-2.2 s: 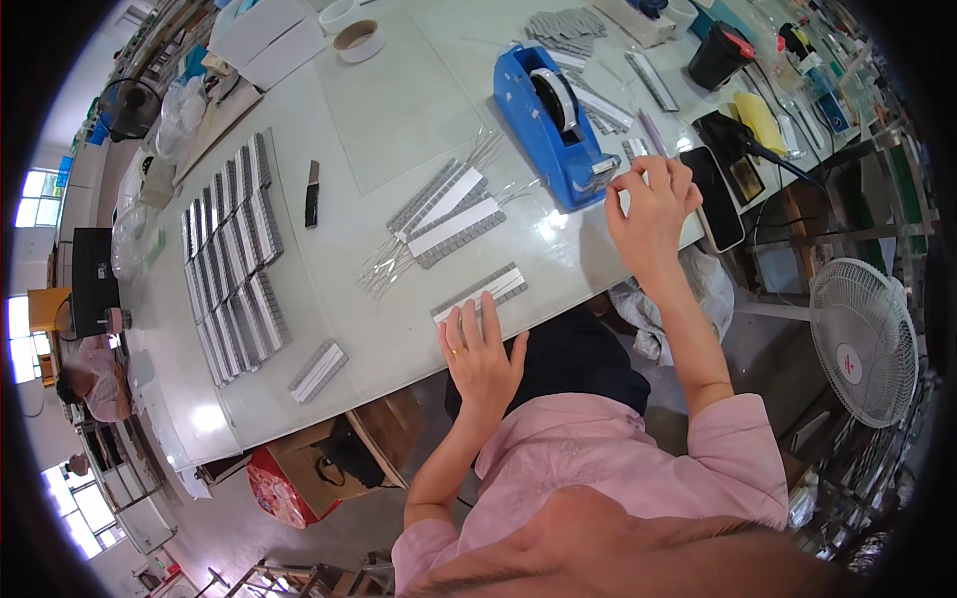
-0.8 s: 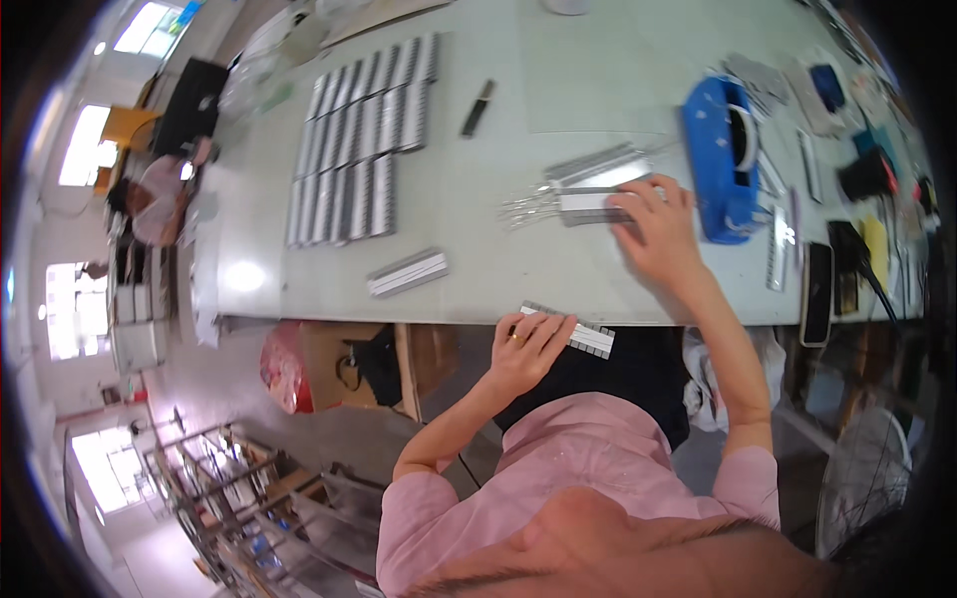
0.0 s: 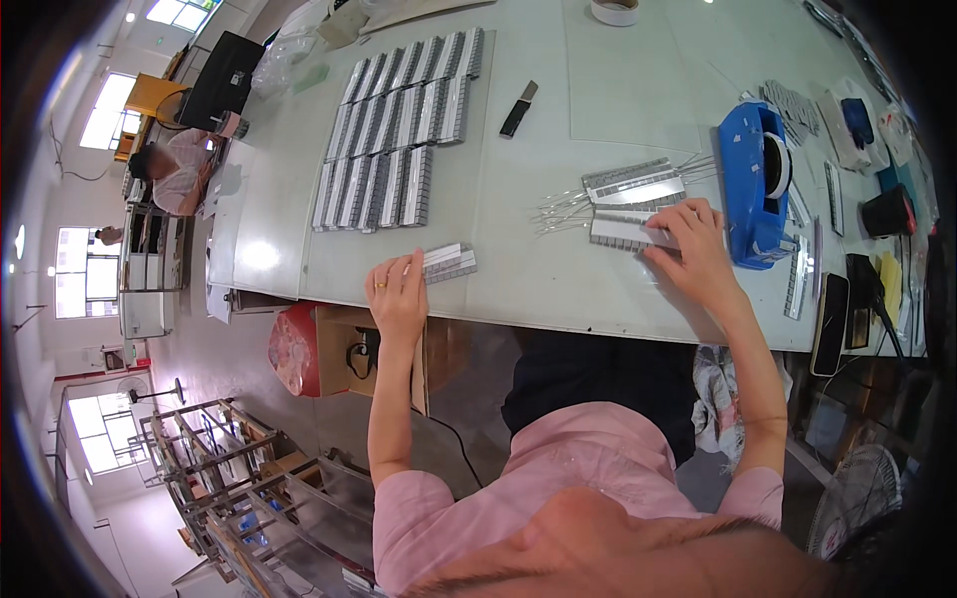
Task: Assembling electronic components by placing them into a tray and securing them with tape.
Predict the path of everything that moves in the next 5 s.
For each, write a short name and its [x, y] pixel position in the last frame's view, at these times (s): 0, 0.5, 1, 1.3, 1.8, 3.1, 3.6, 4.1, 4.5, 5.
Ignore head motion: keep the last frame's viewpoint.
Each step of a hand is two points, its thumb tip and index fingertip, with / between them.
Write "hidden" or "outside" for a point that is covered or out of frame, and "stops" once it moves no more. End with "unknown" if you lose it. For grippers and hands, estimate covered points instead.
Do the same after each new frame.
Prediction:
grey and white component strip: [636, 230] [614, 292] [613, 293] [612, 290] [620, 293] [613, 292] [612, 291] [610, 293] [612, 294] [578, 336]
left hand: [413, 272]/[414, 250] [604, 352]/[617, 320] [632, 351]/[634, 305] [637, 353]/[635, 300] [635, 348]/[628, 299] [625, 343]/[620, 295] [623, 343]/[619, 296] [627, 343]/[623, 297] [626, 343]/[623, 297] [557, 338]/[575, 320]
right hand: [651, 253]/[656, 229] [644, 322]/[648, 306] [665, 312]/[666, 297] [661, 312]/[662, 297] [548, 297]/[549, 291] [796, 242]/[800, 236] [771, 269]/[776, 271] [640, 303]/[646, 299] [644, 299]/[653, 276] [648, 236]/[642, 213]

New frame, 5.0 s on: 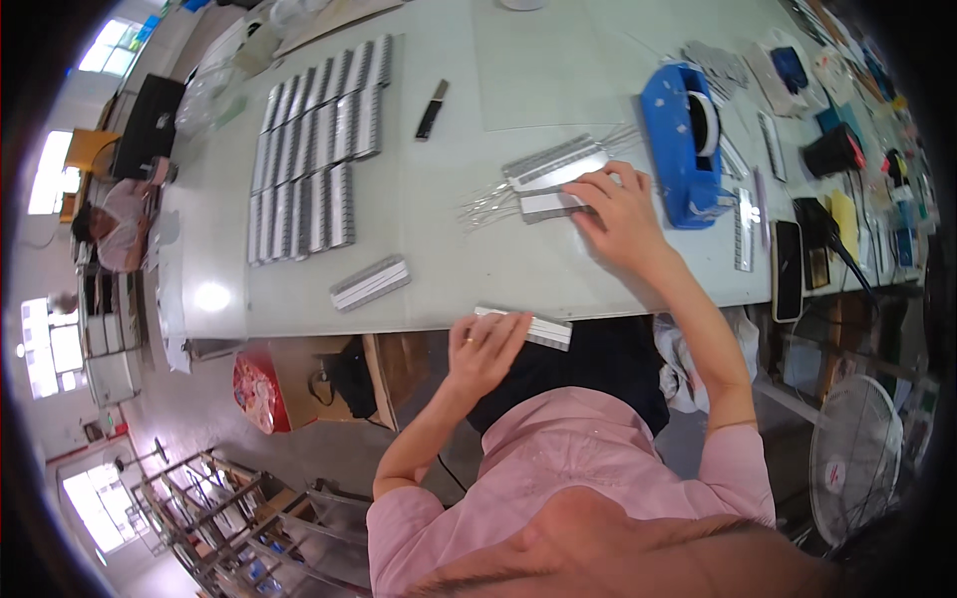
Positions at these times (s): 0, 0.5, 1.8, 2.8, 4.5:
grey and white component strip: [525, 327] [372, 279] stops
grey and white component strip: [567, 200] [569, 213] [571, 270] stops
left hand: [506, 333]/[519, 312] [378, 296]/[380, 275] [595, 321]/[591, 275] [594, 326]/[579, 275] [591, 321]/[571, 270]
right hand: [581, 215]/[571, 193] [584, 229]/[575, 207] [635, 287]/[622, 268] [585, 279]/[585, 263] [725, 199]/[730, 194]

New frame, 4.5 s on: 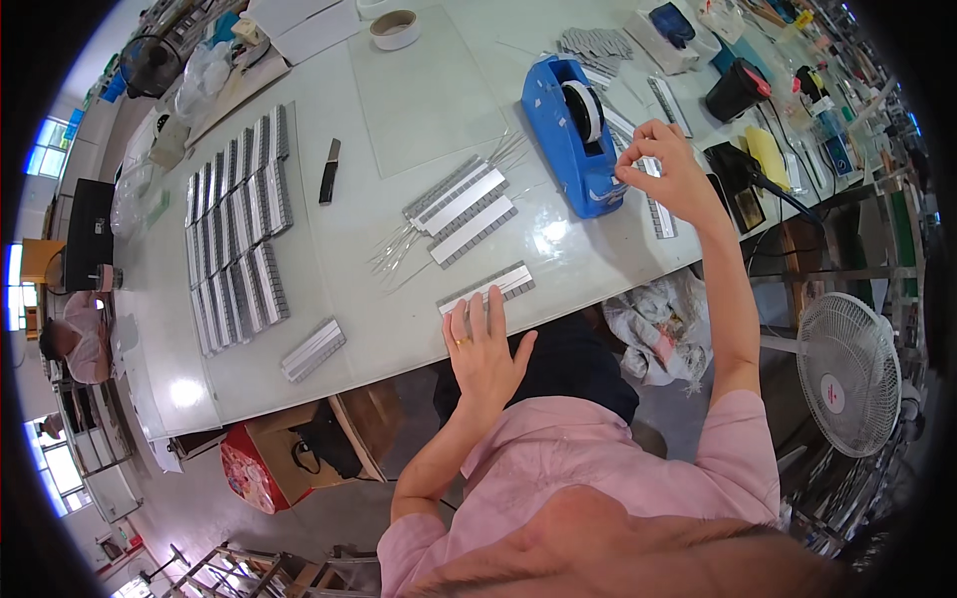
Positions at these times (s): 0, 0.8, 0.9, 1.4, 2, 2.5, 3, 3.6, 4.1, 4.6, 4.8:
grey and white component strip: [486, 293] [484, 293] [485, 293] [486, 290] [341, 341] [312, 349] stops
grey and white component strip: [473, 232] [473, 232] [473, 232] [473, 232] [485, 247] [487, 296] stops
left hand: [528, 331]/[493, 290] [531, 332]/[496, 289] [531, 332]/[498, 290] [529, 331]/[498, 288] [342, 359]/[338, 338] [454, 356]/[450, 330] [534, 340]/[510, 297] [543, 340]/[511, 291] [524, 329]/[501, 292] [530, 336]/[498, 297] [527, 337]/[497, 295]
right hand: [624, 175]/[628, 168] [521, 290]/[525, 283] [518, 289]/[521, 282] [514, 277]/[512, 245] [502, 262]/[492, 249] [513, 315]/[504, 303] [546, 291]/[539, 277] [545, 292]/[536, 276] [432, 326]/[443, 307] [476, 291]/[486, 286] [498, 283]/[507, 280]

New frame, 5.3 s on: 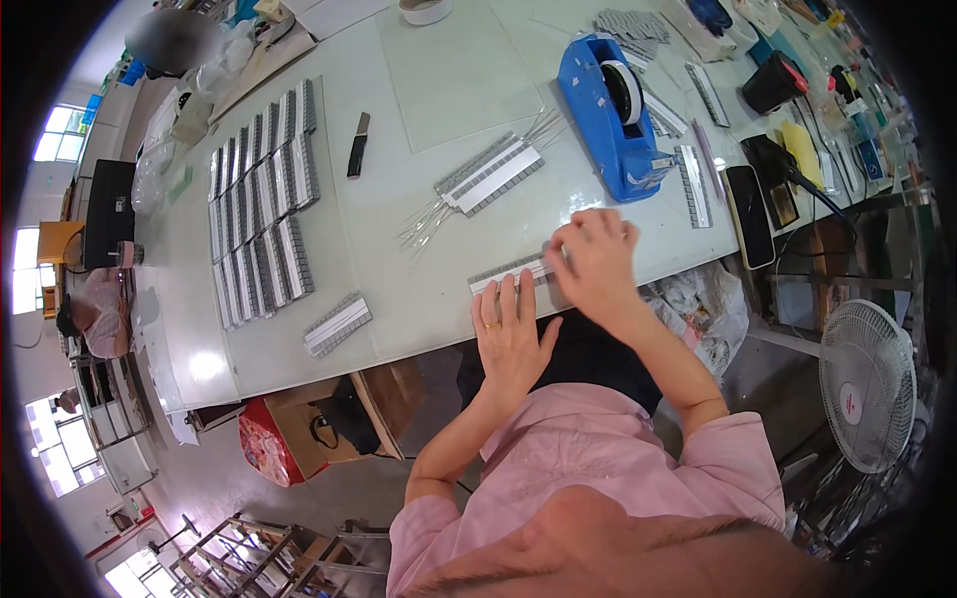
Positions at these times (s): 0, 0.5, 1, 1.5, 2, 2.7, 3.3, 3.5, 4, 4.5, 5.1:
grey and white component strip: [517, 275] [519, 272] [517, 273] [516, 277] [522, 287] [337, 324] stops
grey and white component strip: [498, 178] [498, 178] [498, 178] [498, 178] [498, 178] [507, 202] [521, 264] [523, 262] [517, 264] stops
left hand: [554, 319]/[527, 274] [553, 315]/[524, 272] [550, 319]/[523, 274] [552, 319]/[526, 275] [534, 319]/[525, 284] [346, 341]/[343, 320] [561, 312]/[543, 269] [563, 311]/[544, 268] [563, 309]/[534, 266] [560, 309]/[534, 269] [545, 313]/[531, 268]
right hand: [558, 250]/[564, 243] [664, 158]/[667, 149] [621, 222]/[628, 218] [545, 274]/[550, 266] [538, 224]/[534, 189] [524, 227]/[513, 214] [606, 248]/[596, 235] [583, 255]/[573, 241] [528, 281]/[532, 267] [483, 275]/[491, 267] [534, 259]/[545, 251]

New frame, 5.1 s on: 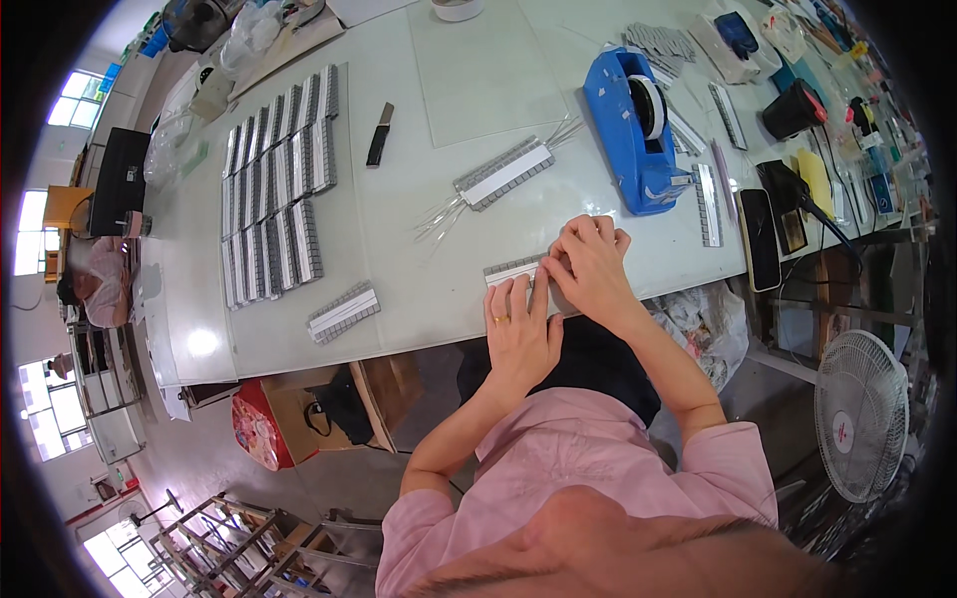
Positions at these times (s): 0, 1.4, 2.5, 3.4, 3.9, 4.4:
grey and white component strip: [532, 272] [535, 269] [524, 325] [345, 311] stops
grey and white component strip: [505, 173] [505, 173] [503, 175] [531, 274] stops
left hand: [554, 317]/[544, 271] [569, 316]/[544, 268] [513, 337]/[516, 315] [539, 331]/[533, 300] [573, 323]/[551, 275] [576, 323]/[551, 271]
right hand: [548, 263]/[558, 256] [595, 260]/[599, 254] [533, 201]/[514, 175] [553, 292]/[541, 267] [591, 273]/[584, 257] [570, 279]/[565, 261]

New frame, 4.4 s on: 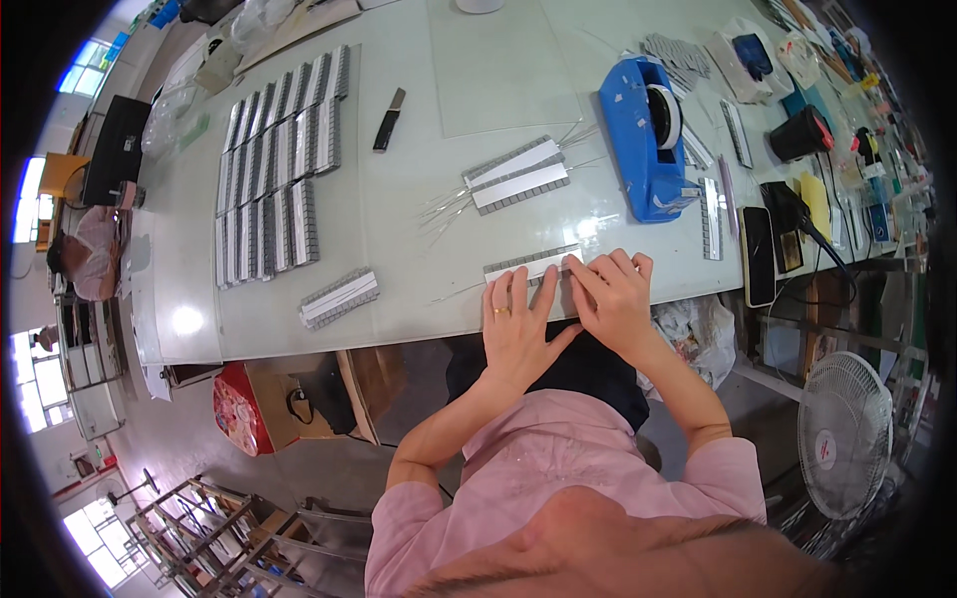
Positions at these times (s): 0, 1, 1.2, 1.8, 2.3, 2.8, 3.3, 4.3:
grey and white component strip: [534, 268] [534, 271] [533, 272] [532, 269] [533, 269] [535, 269] [537, 269] [342, 296]
grey and white component strip: [520, 187] [520, 187] [520, 187] [520, 187] [520, 187] [520, 187] [520, 187] [528, 217]
left hand: [574, 326]/[554, 271] [555, 320]/[543, 274] [550, 319]/[542, 273] [562, 319]/[542, 269] unknown
right hand: [573, 281]/[569, 263] [543, 261]/[555, 259] [545, 261]/[558, 258] [691, 195]/[696, 189] [695, 206]/[703, 205] [567, 273]/[572, 268] [568, 264]/[573, 235] [546, 247]/[534, 233]

